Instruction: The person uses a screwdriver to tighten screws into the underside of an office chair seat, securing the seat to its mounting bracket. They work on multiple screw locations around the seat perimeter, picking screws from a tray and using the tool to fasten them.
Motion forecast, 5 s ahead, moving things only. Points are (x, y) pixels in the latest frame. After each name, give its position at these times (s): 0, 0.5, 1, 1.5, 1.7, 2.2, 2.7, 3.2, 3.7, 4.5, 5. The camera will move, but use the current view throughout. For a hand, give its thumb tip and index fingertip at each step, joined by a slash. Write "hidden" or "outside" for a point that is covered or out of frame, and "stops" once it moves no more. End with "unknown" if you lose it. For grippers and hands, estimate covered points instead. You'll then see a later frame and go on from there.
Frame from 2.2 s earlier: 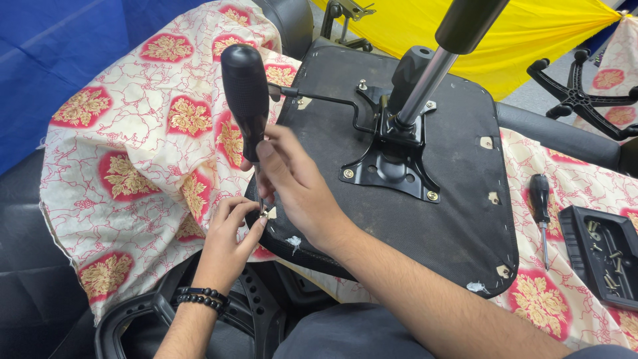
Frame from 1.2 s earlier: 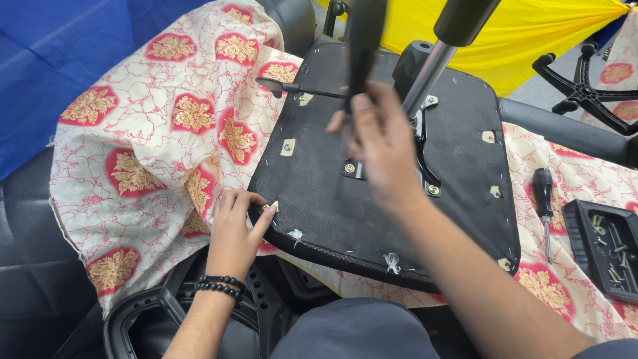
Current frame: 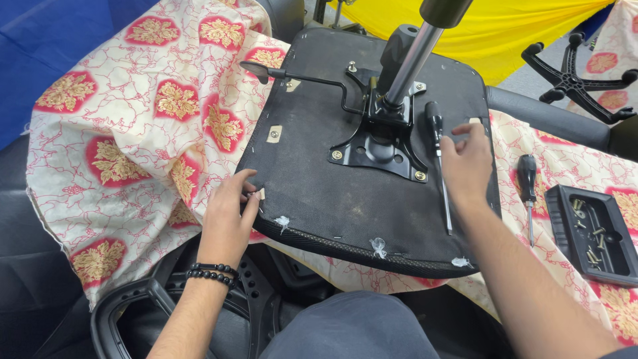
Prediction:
left hand: (258, 197)/(253, 173) (241, 199)/(239, 181) (238, 209)/(234, 188) (237, 209)/(234, 186) (234, 210)/(228, 186) (237, 208)/(233, 186) (237, 209)/(233, 187) (236, 209)/(233, 187) (237, 209)/(234, 188) (235, 213)/(225, 186) (238, 209)/(226, 184)
right hand: (445, 139)/(458, 132) (258, 204)/(261, 198) (260, 198)/(257, 185) (251, 199)/(248, 181) (258, 203)/(246, 182) (251, 197)/(241, 178) (251, 201)/(234, 187) (254, 205)/(240, 186) (254, 199)/(246, 184) (250, 200)/(239, 180) (252, 198)/(237, 180)

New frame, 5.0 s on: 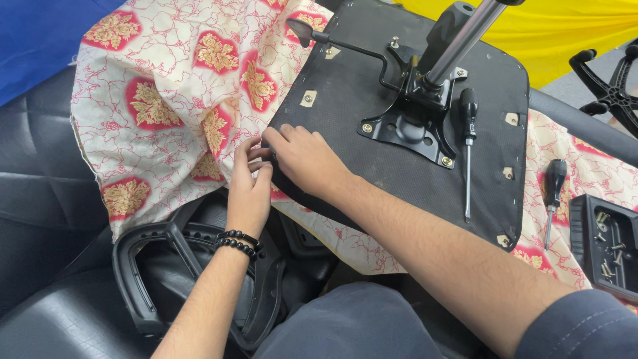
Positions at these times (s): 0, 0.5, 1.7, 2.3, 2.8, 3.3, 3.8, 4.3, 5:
left hand: (268, 167)/(259, 141) (266, 165)/(255, 138) (269, 166)/(262, 143) (266, 163)/(261, 142) (263, 160)/(250, 138) (266, 163)/(256, 137) (267, 161)/(255, 135) (259, 155)/(259, 142) (252, 149)/(260, 144)
right hand: (282, 158)/(271, 137) (278, 157)/(272, 134) (278, 155)/(276, 139) (273, 157)/(280, 138) (282, 159)/(290, 150) (289, 159)/(274, 146) (277, 154)/(282, 145) (278, 157)/(267, 149) (275, 160)/(260, 143)

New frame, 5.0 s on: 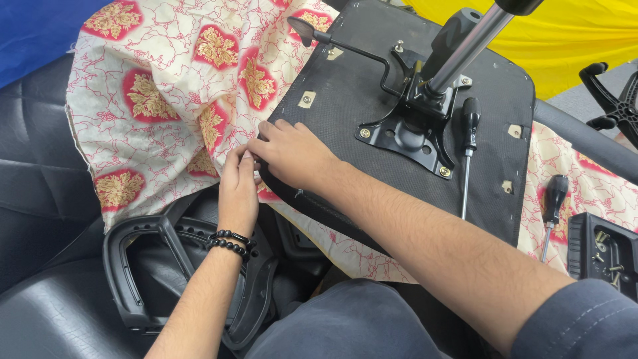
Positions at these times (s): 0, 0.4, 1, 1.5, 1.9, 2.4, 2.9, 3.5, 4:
long black-handled flathead screwdriver: (469, 153) (469, 153) (469, 153) (469, 153) (469, 153) (469, 153) (467, 169) (465, 168) (436, 106)
left hand: (246, 154)/(255, 148) (244, 156)/(253, 149) (314, 161)/(319, 145) (483, 239)/(493, 231) (479, 240)/(483, 229) (415, 225)/(416, 212) (274, 142)/(247, 126) (276, 135)/(260, 147) (282, 143)/(267, 152)
right hand: (269, 166)/(254, 147) (276, 163)/(264, 145) (412, 163)/(412, 158) (622, 278)/(631, 277) (599, 246)/(594, 243) (527, 205)/(527, 204) (448, 195)/(462, 197) (446, 180)/(453, 189) (384, 118)/(389, 119)

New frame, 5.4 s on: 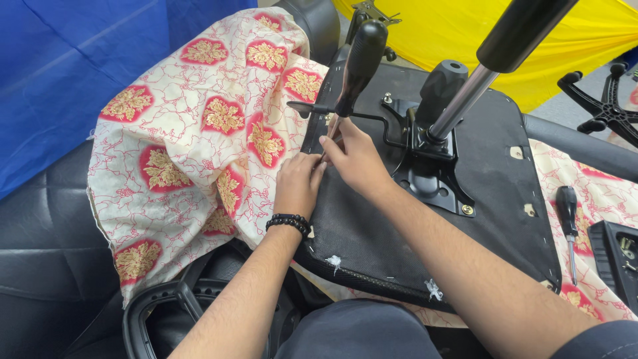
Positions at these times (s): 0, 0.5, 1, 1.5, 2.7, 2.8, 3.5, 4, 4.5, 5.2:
long black-handled flathead screwdriver: (345, 104) (350, 95) (347, 89) (331, 92) (341, 95) (337, 92) (345, 89) (338, 82) (339, 81) (355, 89)
right hand: (322, 139)/(328, 127) (336, 101)/(341, 96) (339, 95)/(338, 87) (332, 101)/(317, 95) (338, 103)/(330, 95) (340, 102)/(323, 96) (348, 96)/(325, 95) (342, 95)/(320, 94) (336, 95)/(325, 91) (354, 98)/(340, 90)

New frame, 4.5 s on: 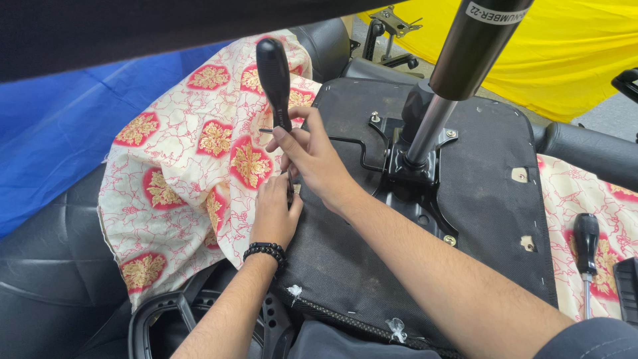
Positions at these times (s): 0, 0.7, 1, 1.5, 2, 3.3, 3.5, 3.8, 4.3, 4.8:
long black-handled flathead screwdriver: (281, 113) (300, 119) (289, 117) (266, 123) (289, 114) (331, 103) (336, 110) (334, 179) (339, 204) (322, 167)
left hand: (297, 196)/(290, 180) (295, 199)/(289, 177) (295, 198)/(289, 177) (298, 197)/(290, 181) (297, 199)/(291, 178) (297, 195)/(287, 177) (296, 196)/(291, 177) (298, 196)/(292, 178) (294, 195)/(289, 179) (277, 196)/(280, 182)
right hand: (282, 127)/(279, 119) (303, 127)/(295, 117) (295, 127)/(289, 119) (275, 135)/(271, 131) (291, 121)/(285, 121) (320, 91)/(316, 100) (322, 99)/(326, 107) (316, 168)/(325, 175) (320, 193)/(337, 167) (287, 199)/(300, 192)

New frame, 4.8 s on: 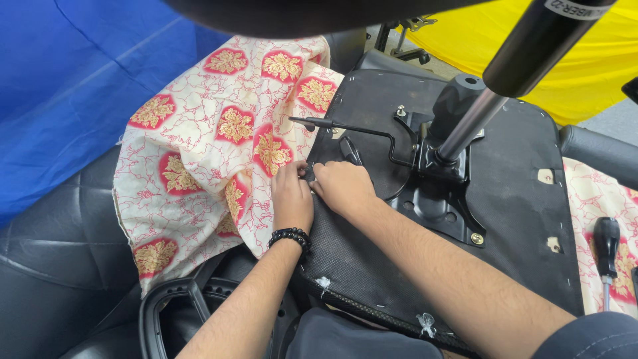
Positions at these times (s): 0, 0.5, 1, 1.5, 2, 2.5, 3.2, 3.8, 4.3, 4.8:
right hand: (310, 185)/(323, 179) (314, 184)/(317, 170) (318, 185)/(318, 173) (316, 189)/(308, 170) (316, 189)/(314, 172) (313, 188)/(312, 174) (314, 189)/(317, 176) (311, 192)/(307, 175) (312, 186)/(315, 173) (313, 192)/(307, 176)

